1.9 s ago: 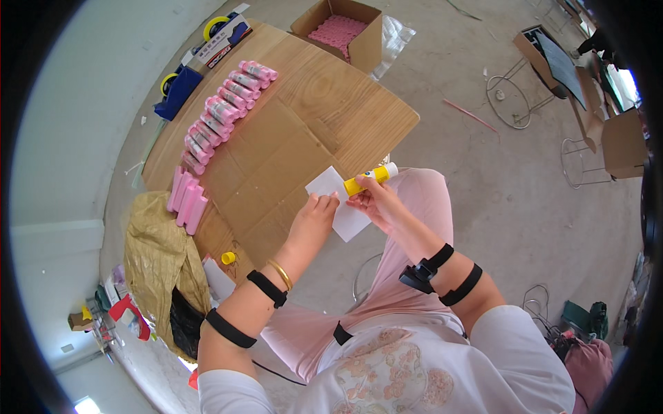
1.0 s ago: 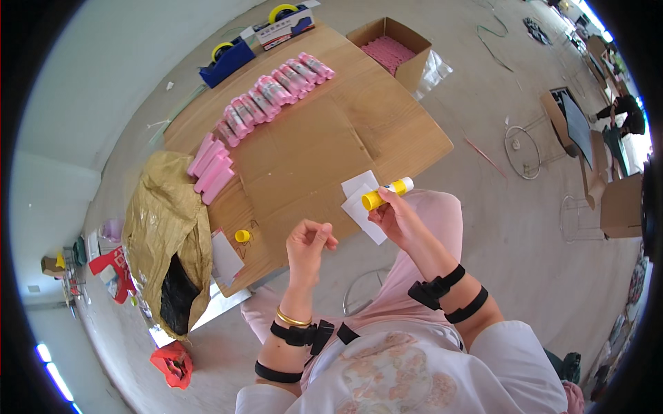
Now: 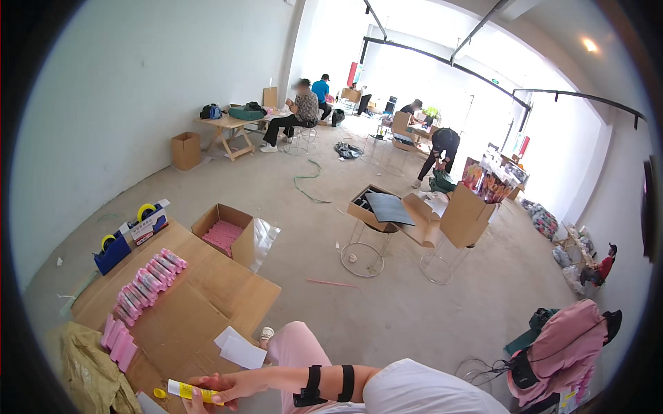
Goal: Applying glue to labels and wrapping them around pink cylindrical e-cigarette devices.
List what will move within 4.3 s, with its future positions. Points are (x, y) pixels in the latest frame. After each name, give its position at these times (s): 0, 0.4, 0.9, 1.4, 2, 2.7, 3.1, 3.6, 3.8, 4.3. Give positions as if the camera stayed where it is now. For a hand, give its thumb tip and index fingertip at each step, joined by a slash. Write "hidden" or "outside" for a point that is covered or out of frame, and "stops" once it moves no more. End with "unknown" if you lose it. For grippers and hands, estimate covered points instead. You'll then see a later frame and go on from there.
yellow glue stick: (193, 392) (185, 390) (166, 392) (174, 391) (172, 385) (139, 371) stops
pink cylinder: (127, 356) (127, 356) (127, 356) (127, 356) (127, 356) (127, 356) (127, 359) (156, 356) (184, 370) (213, 379)
left hand: (195, 387)/(203, 378) (206, 376)/(212, 379) (190, 376)/(195, 377) (207, 384)/(211, 384) (198, 383)/(179, 370) outside (213, 413)/(213, 408) (161, 377)/(172, 375) (168, 369)/(181, 373) (194, 379)/(201, 379)
right hand: (214, 399)/(208, 401) (223, 401)/(214, 393) (213, 397)/(199, 383) (215, 398)/(204, 398) (207, 401)/(191, 389) (155, 373)/(146, 366) (143, 354)/(133, 348) (178, 359)/(173, 348) (201, 368)/(198, 358) (217, 350)/(216, 359)

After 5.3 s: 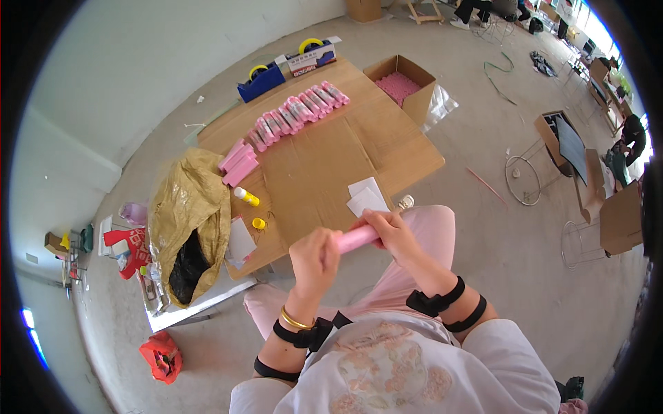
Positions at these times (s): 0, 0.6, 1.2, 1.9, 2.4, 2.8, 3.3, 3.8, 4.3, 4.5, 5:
pink cylinder: (354, 239) (431, 205) (407, 200) (369, 196) (302, 217) (182, 307) (155, 365) (171, 404) outside outside outside
white paper label: (368, 205) (370, 216) (356, 204) (350, 211) (318, 202) (213, 240) (157, 312) (163, 356) (164, 388) (165, 394) (168, 405)
white paper label: (363, 187) (363, 187) (349, 180) (338, 183) stops
left hand: (329, 230)/(335, 238) (370, 231)/(370, 238) (352, 213)/(353, 222) (337, 219)/(343, 215) (317, 230)/(320, 220) (206, 277)/(216, 265) (160, 353)/(160, 339) (173, 386)/(173, 373) (179, 406)/(176, 393) (181, 411)/(177, 398) outside/(179, 411)
right hand: (369, 211)/(358, 228) (452, 202)/(439, 211) (428, 199)/(415, 208) (398, 187)/(384, 198) (352, 204)/(348, 198) (233, 234)/(232, 226) (164, 296)/(160, 283) (162, 345)/(160, 334) (159, 374)/(155, 369) (160, 381)/(155, 375) (161, 392)/(155, 378)

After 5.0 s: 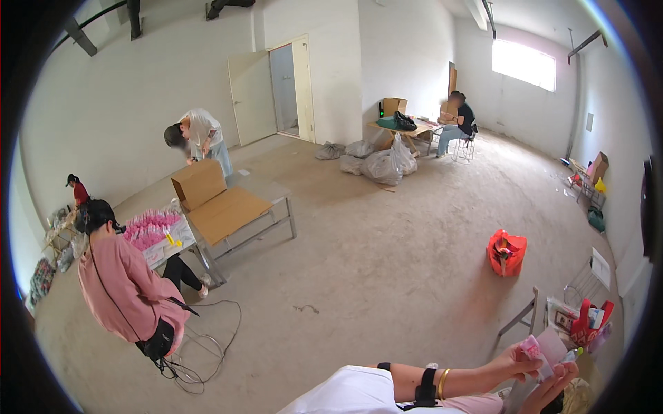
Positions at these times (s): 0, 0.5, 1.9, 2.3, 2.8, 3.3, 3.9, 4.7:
pink cylinder: (538, 357) (539, 358) hidden hidden hidden hidden hidden outside
white paper label: (549, 350) (550, 352) hidden hidden hidden hidden hidden outside

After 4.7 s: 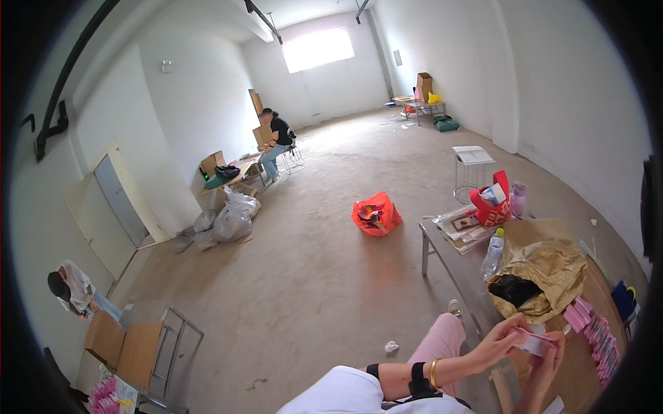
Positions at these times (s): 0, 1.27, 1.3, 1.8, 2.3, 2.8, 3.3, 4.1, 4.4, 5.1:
pink cylinder: (535, 339) (528, 354) (528, 354) (528, 356) (527, 361) (527, 371) (529, 369) (532, 367) (529, 368) (532, 357)
white paper label: (534, 344) (527, 354) (527, 355) (528, 357) (527, 362) (528, 373) (530, 369) (531, 367) (529, 368) (532, 357)
left hand: (524, 333)/(528, 332) (519, 342)/(523, 342) (519, 343)/(523, 342) (521, 346)/(527, 344) (519, 351)/(523, 351) (515, 368)/(520, 367) (518, 375)/(520, 366) (523, 357)/(525, 350) (524, 358)/(526, 354) (532, 342)/(541, 302)
right hand: (548, 342)/(548, 341) (537, 362)/(541, 351) (537, 362)/(541, 352) (541, 363)/(543, 354) (540, 372)/(540, 362) (539, 383)/(541, 373) (532, 386)/(542, 371) (530, 381)/(543, 370) (524, 384)/(537, 370) (521, 375)/(540, 371)

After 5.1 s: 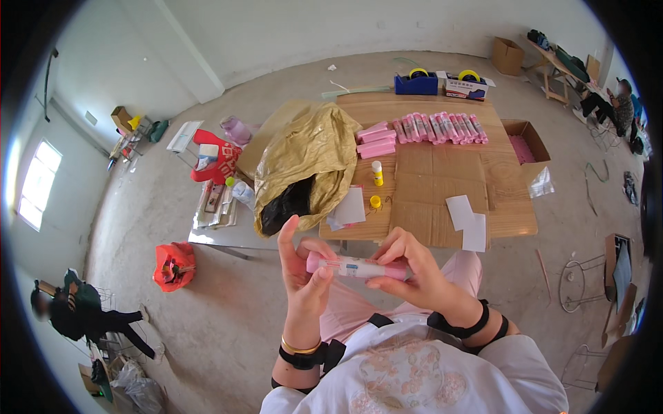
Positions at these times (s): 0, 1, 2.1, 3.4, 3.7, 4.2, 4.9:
yellow glue stick: (377, 173) (374, 169) (363, 196) (407, 240) (397, 255) (418, 183) (385, 247)
pink cylinder: (356, 268) (306, 229) (344, 247) (324, 242) (339, 244) (361, 261) (354, 242)
white paper label: (356, 268) (306, 228) (344, 243) (323, 238) (338, 238) (361, 254) (352, 232)
left hand: (331, 267)/(297, 219) (295, 226)/(321, 215) (331, 246)/(332, 230) (308, 240)/(330, 214) (321, 242)/(343, 216) (343, 253)/(364, 243) (335, 238)/(357, 229)
right hand: (371, 286)/(386, 262) (366, 177)/(376, 175) (347, 211)/(348, 197) (370, 280)/(370, 255) (368, 274)/(369, 249) (381, 210)/(388, 189) (364, 270)/(366, 244)

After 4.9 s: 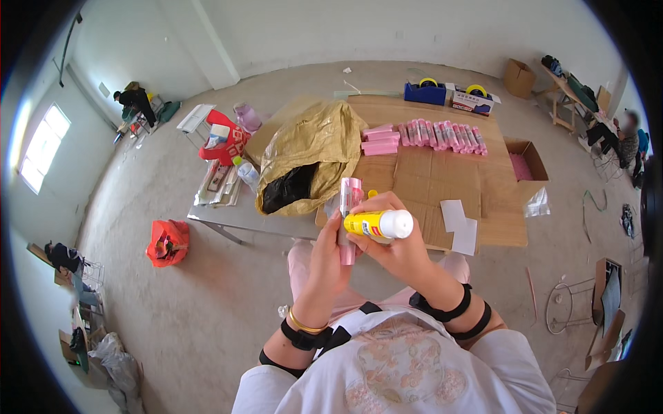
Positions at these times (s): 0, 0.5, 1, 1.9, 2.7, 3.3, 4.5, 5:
yellow glue stick: (377, 225) (400, 224) (412, 160) (379, 171) stops
pink cylinder: (349, 219) (348, 216) (361, 224) (319, 206) (369, 225) (358, 224) (347, 217) (359, 221)
white paper label: (348, 210) (348, 212) (361, 221) (320, 203) (369, 220) (358, 220) (348, 214) (359, 217)
left hand: (332, 214)/(353, 208) (336, 205)/(361, 195) (344, 212)/(364, 209) (307, 201)/(326, 200) (353, 219)/(370, 209) (339, 219)/(359, 204) (324, 215)/(348, 209) (334, 219)/(349, 206)
right hand: (355, 242)/(360, 216) (372, 235)/(379, 209) (388, 179)/(388, 166) (387, 190)/(393, 177) (379, 187)/(370, 201) (357, 213)/(345, 197) (353, 237)/(340, 200) (352, 252)/(350, 206)

